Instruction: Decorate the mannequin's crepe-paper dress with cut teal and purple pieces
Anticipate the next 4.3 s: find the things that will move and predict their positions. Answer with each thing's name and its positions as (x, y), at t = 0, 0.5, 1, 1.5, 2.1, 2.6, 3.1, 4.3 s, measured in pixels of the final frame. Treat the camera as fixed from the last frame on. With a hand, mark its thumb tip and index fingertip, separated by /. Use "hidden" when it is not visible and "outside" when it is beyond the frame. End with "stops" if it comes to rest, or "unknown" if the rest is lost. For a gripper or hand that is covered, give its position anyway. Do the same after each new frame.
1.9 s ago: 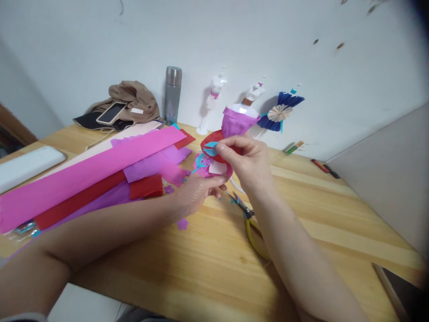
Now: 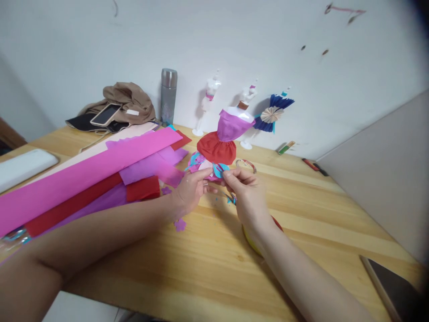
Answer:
teal paper cutout: (221, 170) (223, 169) (225, 173) (228, 193) (223, 197) (226, 200) (228, 210) (230, 218)
scissors with yellow and red handles: (247, 229) (247, 229) (247, 229) (247, 229) (249, 216) (253, 207) (263, 218) (264, 228)
left hand: (217, 168)/(221, 174) (215, 166)/(219, 171) (231, 185)/(228, 192) (234, 195)/(225, 203) (226, 195)/(222, 202) (230, 197)/(224, 202) (229, 212)/(226, 217) (234, 219)/(223, 225)
right hand: (219, 169)/(225, 182) (222, 170)/(224, 177) (227, 174)/(229, 180) (227, 194)/(227, 200) (261, 226)/(257, 221) (250, 214)/(253, 207) (281, 242)/(257, 225) (263, 243)/(254, 230)

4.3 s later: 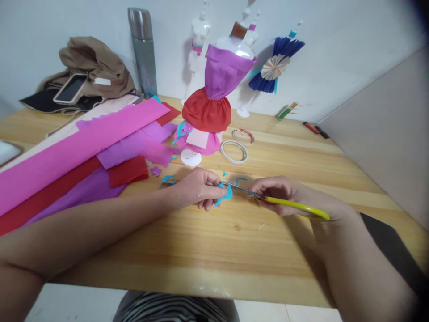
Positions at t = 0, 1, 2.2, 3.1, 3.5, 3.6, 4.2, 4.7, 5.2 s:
teal paper cutout: (225, 192) (225, 195) (226, 190) (246, 277) (226, 191) (220, 182) (208, 202) (205, 205) (205, 205)
scissors with yellow and red handles: (261, 198) (263, 200) (253, 189) (251, 185) stops
left hand: (229, 193)/(217, 200) (229, 197)/(218, 201) (231, 190)/(221, 199) (238, 261)/(214, 264) (229, 193)/(219, 203) (226, 181)/(218, 192) (214, 160)/(208, 181) (213, 165)/(210, 182) (219, 170)/(218, 177)
right hand: (259, 212)/(250, 201) (263, 216)/(251, 205) (254, 195)/(244, 182) (213, 194)/(207, 197) (222, 182)/(218, 184) (227, 179)/(223, 181) (213, 196)/(215, 204) (256, 153)/(243, 155) (246, 160)/(244, 161)

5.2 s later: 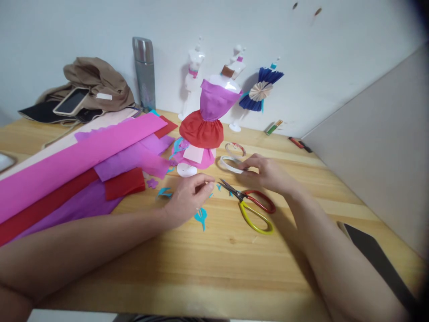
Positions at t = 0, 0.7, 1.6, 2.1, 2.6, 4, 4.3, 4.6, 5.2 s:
scissors with yellow and red handles: (243, 199) (243, 199) (243, 199) (256, 204) hidden (245, 216) (249, 208) (246, 204) (250, 213)
white tape roll: (231, 165) (222, 188) (230, 183) (227, 174) (228, 177) (226, 175) (224, 173) (229, 177) (225, 171)
left hand: (214, 183)/(213, 190) (213, 191)/(215, 198) (222, 195)/(216, 197) (219, 192)/(213, 193) (226, 194)/(215, 194) (222, 197)/(214, 199) (222, 196)/(213, 200) (223, 200)/(216, 208) (227, 195)/(215, 195)
right hand: (239, 173)/(238, 174) (228, 193)/(223, 202) (252, 163)/(253, 167) (253, 208)/(247, 195) unknown

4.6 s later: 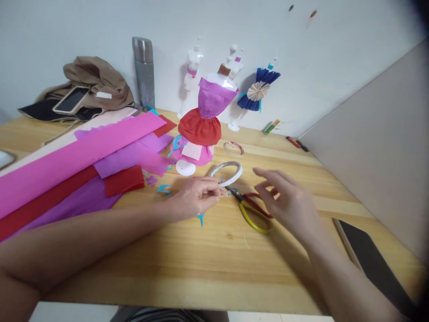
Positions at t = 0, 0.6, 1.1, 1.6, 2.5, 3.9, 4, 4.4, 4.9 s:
scissors with yellow and red handles: (243, 199) (247, 209) (270, 223) (247, 214) (247, 215) (233, 214) stops
white tape roll: (226, 174) (222, 167) (223, 167) (224, 170) (225, 172) (236, 168) stops
left hand: (221, 196)/(214, 204) (224, 191)/(213, 191) (224, 189)/(213, 189) (226, 194)/(217, 193) (224, 195)/(216, 196) (222, 194)/(217, 198) (221, 192)/(216, 195) stops
right hand: (255, 184)/(246, 176) (253, 213)/(240, 197) (282, 250)/(251, 203) (235, 221)/(234, 207) (237, 222)/(237, 209) (252, 178)/(240, 174) (250, 177)/(241, 174) (218, 201)/(215, 209) (220, 189)/(219, 187)

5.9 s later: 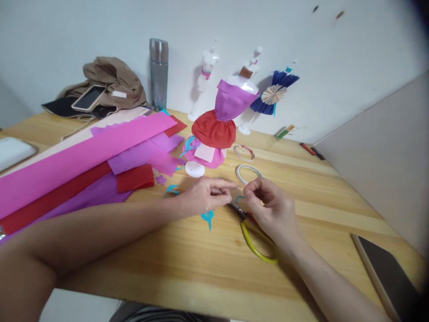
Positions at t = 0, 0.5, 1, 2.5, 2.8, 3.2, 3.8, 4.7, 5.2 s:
teal paper cutout: (208, 216) (208, 216) (208, 216) (236, 193) (238, 187) (238, 196) (239, 188) (231, 185) (231, 184)
right hand: (242, 189)/(248, 199) (229, 159)/(237, 170) (227, 168)/(235, 175) (245, 194)/(246, 196) (248, 190)/(253, 195) (243, 199)/(255, 203) (250, 190)/(258, 196) (230, 180)/(242, 184) (229, 183)/(239, 186)

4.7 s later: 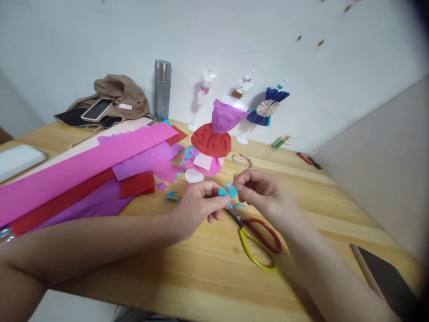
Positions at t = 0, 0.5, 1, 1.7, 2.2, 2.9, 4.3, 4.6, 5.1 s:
teal paper cutout: (229, 192) (228, 192) (228, 189) (226, 188) (227, 188) (226, 187) (231, 178) (228, 175) (222, 180)
left hand: (239, 198)/(222, 202) (237, 199)/(223, 202) (237, 197)/(224, 201) (233, 193)/(227, 202) (231, 193)/(227, 203) (228, 193)/(223, 202) (219, 181)/(217, 192) (202, 179)/(201, 178) (187, 143)/(197, 148)
right hand: (227, 187)/(238, 191) (226, 190)/(236, 193) (231, 186)/(240, 192) (235, 189)/(244, 195) (231, 194)/(240, 200) (242, 194)/(249, 195) (250, 180)/(252, 186) (247, 179)/(251, 187) (236, 186)/(241, 193)

